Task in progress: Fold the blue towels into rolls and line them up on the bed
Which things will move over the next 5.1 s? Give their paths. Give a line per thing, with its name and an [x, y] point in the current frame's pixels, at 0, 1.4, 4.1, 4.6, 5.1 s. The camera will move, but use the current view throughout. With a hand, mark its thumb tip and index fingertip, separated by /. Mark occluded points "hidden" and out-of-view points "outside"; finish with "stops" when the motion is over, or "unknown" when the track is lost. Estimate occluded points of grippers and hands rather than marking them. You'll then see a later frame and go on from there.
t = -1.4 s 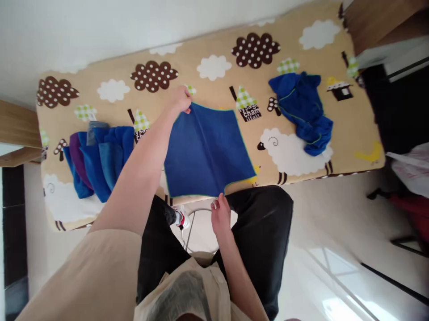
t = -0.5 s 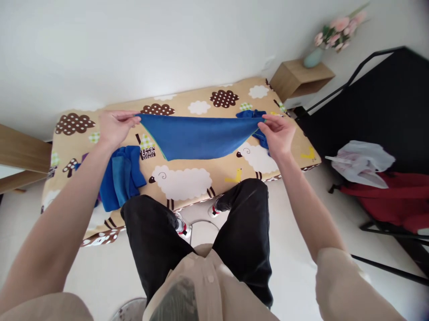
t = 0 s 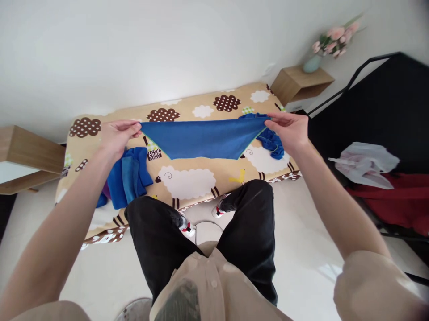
blue towel with green trim: [202, 139] [201, 159] [198, 166] stops
left hand: [141, 126]/[139, 122] [148, 150]/[148, 149] [173, 189]/[171, 190] unknown
right hand: [262, 122]/[267, 114] [253, 144]/[255, 139] [228, 179]/[229, 179] stops

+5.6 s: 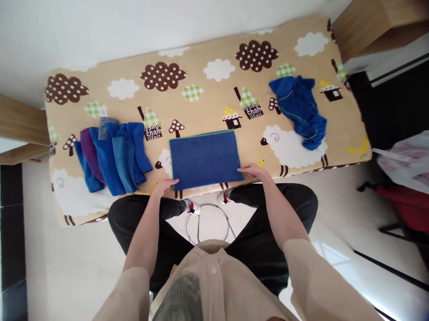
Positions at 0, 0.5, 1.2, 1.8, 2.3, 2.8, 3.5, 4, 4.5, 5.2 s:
blue towel with green trim: [206, 160] [205, 160] [205, 157] [204, 153] [205, 149] [204, 151] [203, 155] stops
right hand: [235, 171]/[241, 172] [232, 136]/[235, 139] [231, 123]/[233, 127] [230, 125]/[232, 128] [220, 135]/[222, 129] [202, 183]/[199, 174] [240, 171]/[244, 171] [242, 176]/[244, 173] [241, 174]/[240, 174] [241, 181]/[240, 172]

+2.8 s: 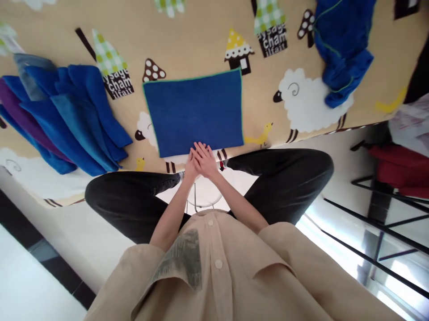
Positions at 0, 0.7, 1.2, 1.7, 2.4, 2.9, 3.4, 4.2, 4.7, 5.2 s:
blue towel with green trim: [196, 113] [195, 119] [196, 119] [196, 126] stops
right hand: [196, 156]/[191, 144] [241, 139]/[246, 138] [243, 145]/[246, 142] [242, 143]/[241, 142] [242, 150]/[241, 140] [240, 147]/[236, 140] [242, 144]/[240, 141] [239, 139]/[241, 138] [239, 139]/[242, 138] unknown

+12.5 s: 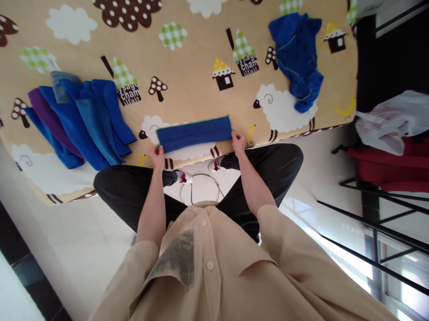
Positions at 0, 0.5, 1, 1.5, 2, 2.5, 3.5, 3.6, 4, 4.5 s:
blue towel with green trim: [194, 133] [195, 134] [195, 134] [195, 131] [194, 135] [195, 137] [188, 137] [183, 137] [136, 131] [119, 130]
left hand: [162, 144]/[160, 146] [162, 148]/[164, 146] [167, 152]/[166, 143] [161, 143]/[160, 141] [157, 140]/[160, 143] unknown
right hand: [234, 129]/[232, 137] [232, 134]/[231, 131] [229, 142]/[227, 129] [228, 130]/[229, 130] [231, 126]/[231, 134] [229, 127]/[228, 118] [221, 141]/[217, 138] [217, 142]/[213, 139] [172, 150]/[169, 145] [134, 154]/[140, 146]

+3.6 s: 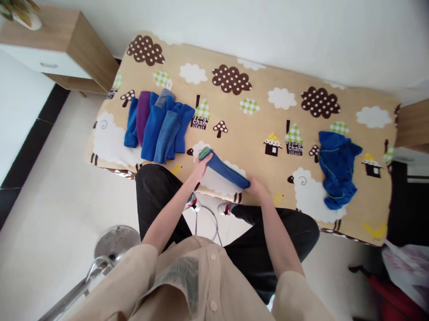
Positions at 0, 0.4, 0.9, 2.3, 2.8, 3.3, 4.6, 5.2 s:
blue towel with green trim: [225, 169] [203, 149] [194, 142] [199, 116] [187, 119] [186, 124] stops
dark blue towel: [341, 159] [341, 159] [341, 159] [341, 159] [341, 159] [341, 159] [328, 155] [242, 189]
left hand: [213, 154]/[212, 151] [201, 139]/[206, 137] [193, 141]/[197, 132] [207, 133]/[209, 124] [196, 120]/[197, 113] [206, 165]/[210, 154] [210, 176]/[212, 164] [209, 207]/[215, 206]
right hand: [247, 189]/[243, 184] [210, 174]/[209, 169] [182, 161]/[188, 157] [185, 156]/[195, 145] [178, 151]/[179, 142] [313, 155]/[309, 152] [308, 163]/[301, 160] [224, 209]/[223, 207]

